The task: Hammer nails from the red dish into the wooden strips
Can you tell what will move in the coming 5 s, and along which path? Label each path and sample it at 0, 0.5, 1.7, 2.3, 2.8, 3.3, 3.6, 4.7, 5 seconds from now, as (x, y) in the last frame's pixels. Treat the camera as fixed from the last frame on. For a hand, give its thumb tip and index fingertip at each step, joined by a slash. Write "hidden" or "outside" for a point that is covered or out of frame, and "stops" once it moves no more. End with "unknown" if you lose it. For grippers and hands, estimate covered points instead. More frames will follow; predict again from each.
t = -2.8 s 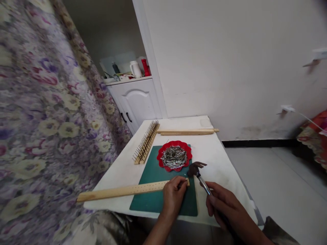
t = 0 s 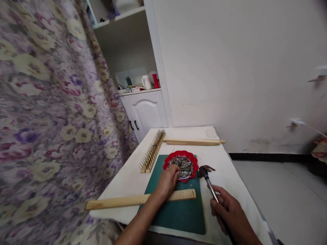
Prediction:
claw hammer: (214, 194) (217, 194) (214, 192) (212, 194) (203, 200) (202, 201) (207, 199) stops
steel nail: hidden (210, 202) (190, 188) (191, 188) (191, 189) (190, 188) (190, 189) (192, 185) (192, 186)
left hand: (179, 173)/(180, 176) (205, 203)/(206, 206) (189, 188)/(189, 190) (190, 189)/(191, 191) (190, 189)/(190, 194) (190, 189)/(190, 194) (189, 190)/(191, 193) (190, 187)/(192, 190) (189, 186)/(192, 189)
right hand: (210, 197)/(208, 188) (209, 195)/(209, 183) (209, 195)/(208, 184) (209, 197)/(206, 187) (203, 204)/(196, 195) (202, 207)/(196, 197) (206, 202)/(201, 192) (205, 205)/(200, 195) (206, 206)/(200, 196)

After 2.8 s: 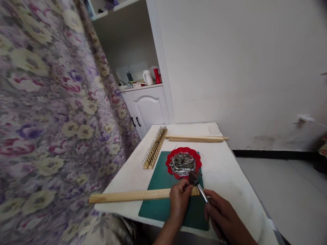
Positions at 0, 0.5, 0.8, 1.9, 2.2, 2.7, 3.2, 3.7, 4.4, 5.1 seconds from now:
claw hammer: (205, 197) (204, 198) (209, 197) (210, 198) (209, 199) (208, 199) (206, 202) (207, 202) (215, 194) (218, 190)
steel nail: (193, 186) (192, 186) (192, 187) (194, 183) (194, 183) (193, 184) (192, 186) (192, 186) (201, 183) (201, 183)
left hand: (192, 186)/(192, 190) (191, 186)/(191, 191) (191, 187)/(192, 190) (191, 184)/(194, 187) (190, 183)/(194, 186) (191, 184)/(194, 188) (192, 184)/(195, 186) (191, 185)/(194, 188) (186, 193)/(188, 189) (183, 185)/(185, 184)
right hand: (205, 202)/(198, 192) (204, 204)/(198, 194) (209, 200)/(203, 190) (208, 202)/(202, 193) (208, 204)/(202, 193) (207, 203)/(201, 193) (206, 207)/(199, 195) (206, 207)/(200, 195) (214, 197)/(210, 188) (217, 194)/(212, 185)

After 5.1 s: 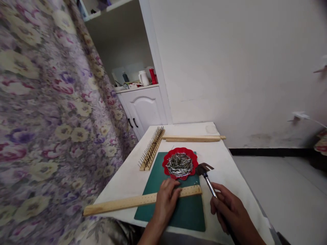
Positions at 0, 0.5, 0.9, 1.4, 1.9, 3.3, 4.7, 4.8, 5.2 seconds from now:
claw hammer: (213, 191) (213, 189) (211, 190) (216, 190) (217, 194) (218, 198) (212, 206) (212, 206) (218, 198)
steel nail: hidden hidden hidden (204, 191) (211, 206) (198, 188) (197, 190) (197, 190) (197, 187)
left hand: (179, 187)/(181, 185) (180, 173)/(183, 174) (182, 168)/(183, 170) (202, 188)/(199, 188) (207, 205)/(209, 210) (195, 189)/(197, 192) (193, 190)/(195, 194) (194, 190)/(195, 195) (195, 190)/(197, 191)
right hand: (212, 195)/(207, 186) (212, 192)/(208, 185) (209, 192)/(206, 184) (210, 192)/(208, 180) (212, 198)/(210, 184) (216, 202)/(210, 190) (214, 214)/(205, 202) (214, 213)/(206, 201) (217, 201)/(211, 190)

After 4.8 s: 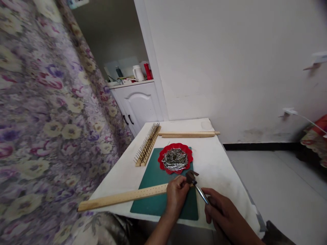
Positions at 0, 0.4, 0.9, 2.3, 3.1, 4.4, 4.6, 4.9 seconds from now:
claw hammer: (204, 197) (209, 189) (207, 186) (208, 182) (208, 187) (198, 191) stops
steel nail: hidden hidden hidden (199, 183) (185, 189) (185, 178) stops
left hand: (188, 184)/(189, 187) (188, 183)/(190, 185) (173, 168)/(177, 168) (194, 180)/(191, 179) (186, 190)/(187, 192) (184, 179)/(184, 183) stops
right hand: (205, 203)/(198, 193) (208, 192)/(203, 182) (207, 189)/(203, 182) (204, 182)/(202, 172) (204, 189)/(201, 179) (195, 194)/(191, 184) (196, 194)/(191, 184) (198, 193)/(194, 182)

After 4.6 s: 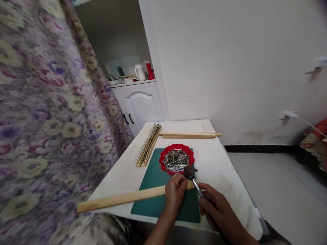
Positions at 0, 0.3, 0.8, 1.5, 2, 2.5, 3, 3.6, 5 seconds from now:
claw hammer: (201, 193) (203, 192) (210, 188) (208, 186) (209, 186) (211, 186) (213, 188) (214, 188) (204, 197)
steel nail: hidden hidden hidden hidden hidden (203, 192) (193, 185) (190, 183) (189, 184)
left hand: (186, 181)/(187, 185) (185, 182)/(187, 184) (173, 181)/(176, 181) (174, 163)/(174, 168) (184, 177)/(186, 181) (200, 193)/(198, 193) (191, 186)/(189, 187) (187, 184)/(187, 187) (187, 185)/(188, 190)
right hand: (199, 197)/(194, 186) (201, 195)/(197, 184) (208, 189)/(204, 181) (207, 188)/(203, 179) (204, 187)/(203, 177) (208, 188)/(204, 177) (209, 188)/(207, 177) (210, 189)/(207, 179) (204, 205)/(197, 194)

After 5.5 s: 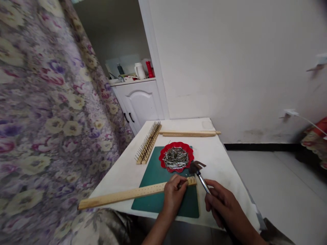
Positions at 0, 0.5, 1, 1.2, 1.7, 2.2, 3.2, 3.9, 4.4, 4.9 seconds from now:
claw hammer: (207, 190) (204, 190) (201, 194) (203, 191) (205, 186) (205, 186) (208, 184) (206, 185) (205, 186) (195, 191)
steel nail: hidden hidden hidden hidden hidden hidden (198, 188) (182, 179) stops
left hand: (186, 182)/(188, 184) (186, 182)/(188, 183) (185, 182)/(186, 187) (186, 182)/(187, 185) (176, 166)/(177, 168) (178, 167)/(179, 168) (198, 191)/(195, 191) (181, 178)/(182, 181) stops
right hand: (206, 193)/(201, 183) (203, 194)/(198, 184) (200, 199)/(195, 191) (203, 195)/(198, 187) (204, 188)/(201, 180) (204, 189)/(199, 180) (203, 184)/(200, 174) (202, 186)/(200, 177) (201, 187)/(199, 178) (193, 195)/(189, 184)

